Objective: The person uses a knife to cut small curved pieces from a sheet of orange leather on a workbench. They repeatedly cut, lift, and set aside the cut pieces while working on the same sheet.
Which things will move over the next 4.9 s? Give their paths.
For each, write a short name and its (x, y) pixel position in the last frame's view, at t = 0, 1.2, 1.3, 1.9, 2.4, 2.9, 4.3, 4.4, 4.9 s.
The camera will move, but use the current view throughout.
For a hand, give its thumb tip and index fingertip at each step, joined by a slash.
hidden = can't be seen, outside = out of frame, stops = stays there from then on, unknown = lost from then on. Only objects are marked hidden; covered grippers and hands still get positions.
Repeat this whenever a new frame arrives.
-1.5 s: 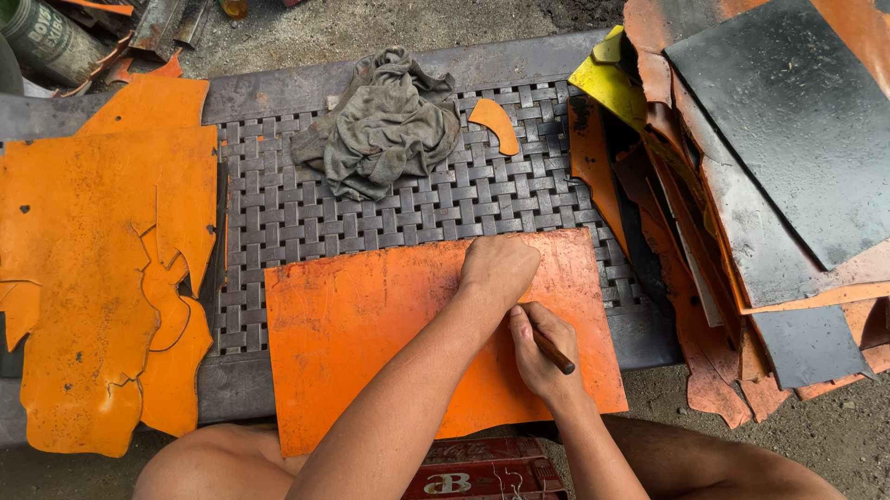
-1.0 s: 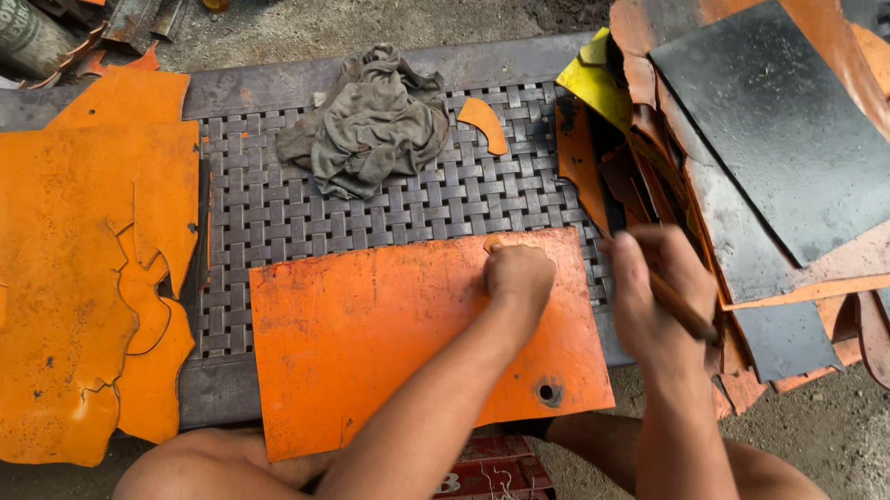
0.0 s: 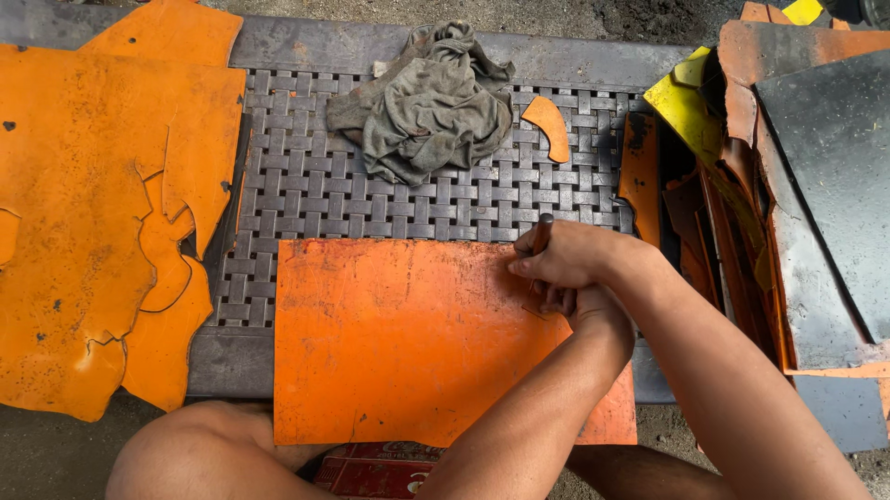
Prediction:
wooden-handled scribing knife: (538, 243) (554, 183) (566, 183) (649, 389) (652, 392) (653, 305) (616, 348) stops
small curved orange template piece: (537, 296) (541, 280) (542, 279) (514, 324) (488, 365) (490, 383) (598, 287) stops
left hand: (563, 300)/(559, 281) (554, 296)/(550, 259) (555, 295)/(550, 263) (482, 381)/(480, 381) (482, 388)/(473, 354) (474, 396)/(487, 380) (582, 315)/(584, 280) stops
right hand: (514, 268)/(527, 271) (524, 203)/(531, 214) (537, 200)/(545, 212) (633, 355)/(644, 348) (654, 353)/(649, 341) (660, 274)/(663, 260) (589, 333)/(601, 305) (588, 333)/(600, 305) (581, 332)/(595, 308)

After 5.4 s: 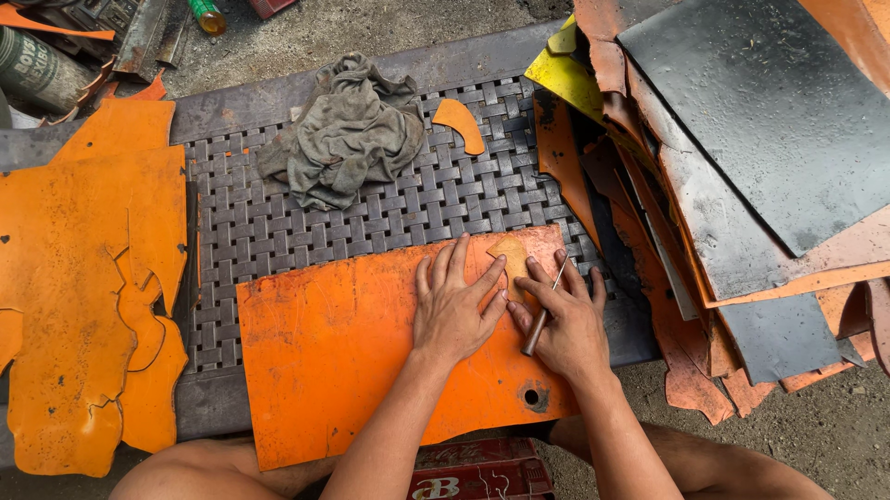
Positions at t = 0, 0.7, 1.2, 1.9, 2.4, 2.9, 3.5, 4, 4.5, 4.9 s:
left hand: (504, 294)/(503, 262) (504, 295)/(502, 262) (487, 290)/(500, 262) stops

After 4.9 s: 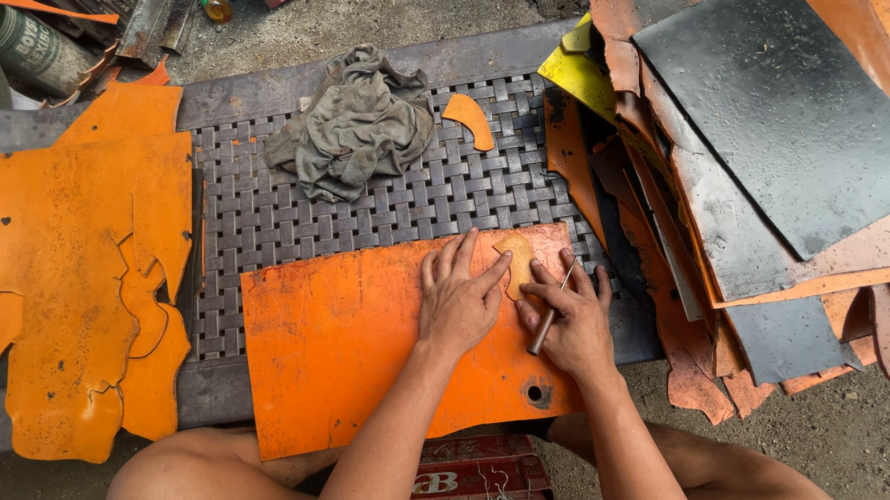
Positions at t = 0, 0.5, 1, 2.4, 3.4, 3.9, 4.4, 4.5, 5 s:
wooden-handled scribing knife: (548, 318) (549, 317) (548, 315) (592, 232) (524, 363) (655, 327) (507, 223) (508, 227) (496, 228)
small curved orange template piece: (519, 262) (519, 262) (522, 257) (519, 252) hidden hidden (514, 280) stops
left hand: (493, 286)/(509, 261) (493, 285)/(510, 260) (493, 282)/(506, 249) (504, 280)/(508, 263) (530, 264)/(528, 270) (527, 272)/(531, 275) (538, 285)/(535, 276) stops
right hand: (513, 310)/(523, 293) (514, 309)/(524, 294) (517, 306)/(525, 289) (557, 210)/(551, 236) (511, 333)/(512, 314) (647, 283)/(628, 266) (485, 240)/(496, 252) (488, 248)/(502, 259) (483, 246)/(501, 250)

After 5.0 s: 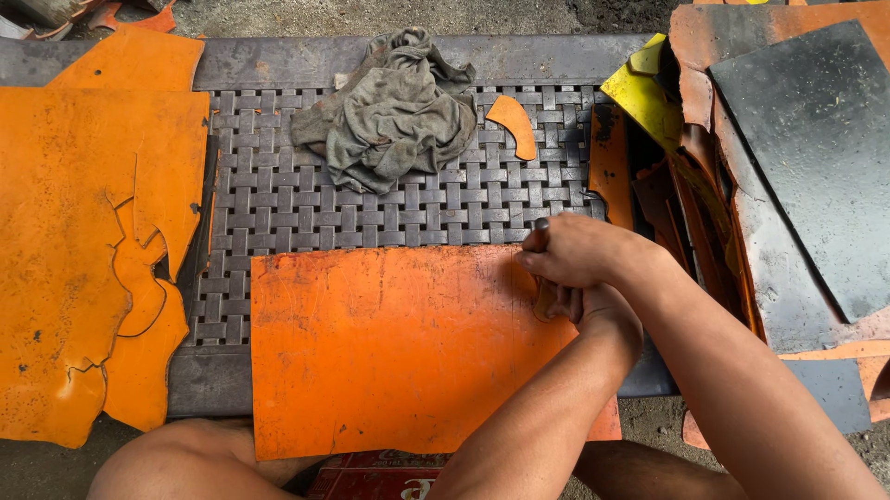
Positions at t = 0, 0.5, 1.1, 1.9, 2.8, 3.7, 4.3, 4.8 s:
wooden-handled scribing knife: (538, 243) (557, 199) (565, 199) (676, 307) (657, 405) (603, 350) (597, 347) (596, 348)
small curved orange template piece: (544, 297) (541, 279) (540, 281) (541, 267) (519, 392) (581, 287) stops
left hand: (572, 304)/(565, 289) (563, 300)/(550, 282) (564, 307)/(551, 283) (565, 309)/(556, 318) (488, 366)/(498, 353) (569, 317)/(563, 281) (565, 308)/(568, 277) (564, 308)/(567, 277)
right hand: (523, 261)/(538, 266) (526, 202)/(533, 225) (533, 203)/(539, 230) (639, 281)/(640, 278) (643, 373)/(643, 360) (573, 334)/(586, 313) (571, 328)/(579, 313) (570, 328)/(579, 313)

